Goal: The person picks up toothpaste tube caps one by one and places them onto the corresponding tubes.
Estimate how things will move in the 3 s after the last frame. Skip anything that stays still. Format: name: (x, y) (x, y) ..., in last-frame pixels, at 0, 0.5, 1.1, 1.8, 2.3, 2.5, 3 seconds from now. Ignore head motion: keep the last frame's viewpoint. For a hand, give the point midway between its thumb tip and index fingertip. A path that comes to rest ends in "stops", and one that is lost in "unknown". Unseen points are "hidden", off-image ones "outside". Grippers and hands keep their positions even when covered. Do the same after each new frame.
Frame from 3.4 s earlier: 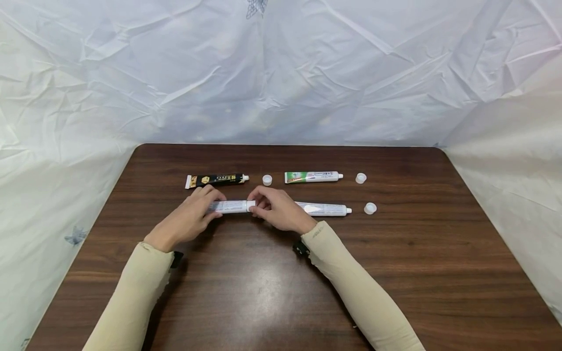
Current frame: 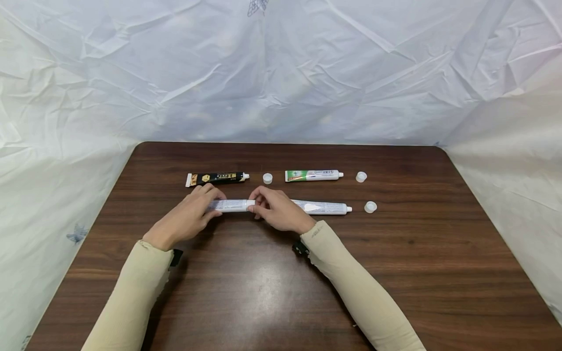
left hand: (223, 208) (223, 210) (217, 210) (215, 212) (215, 212) (217, 212) (217, 198)
right hand: (249, 207) (248, 208) (249, 208) (250, 208) (251, 207) (252, 206) (255, 197)

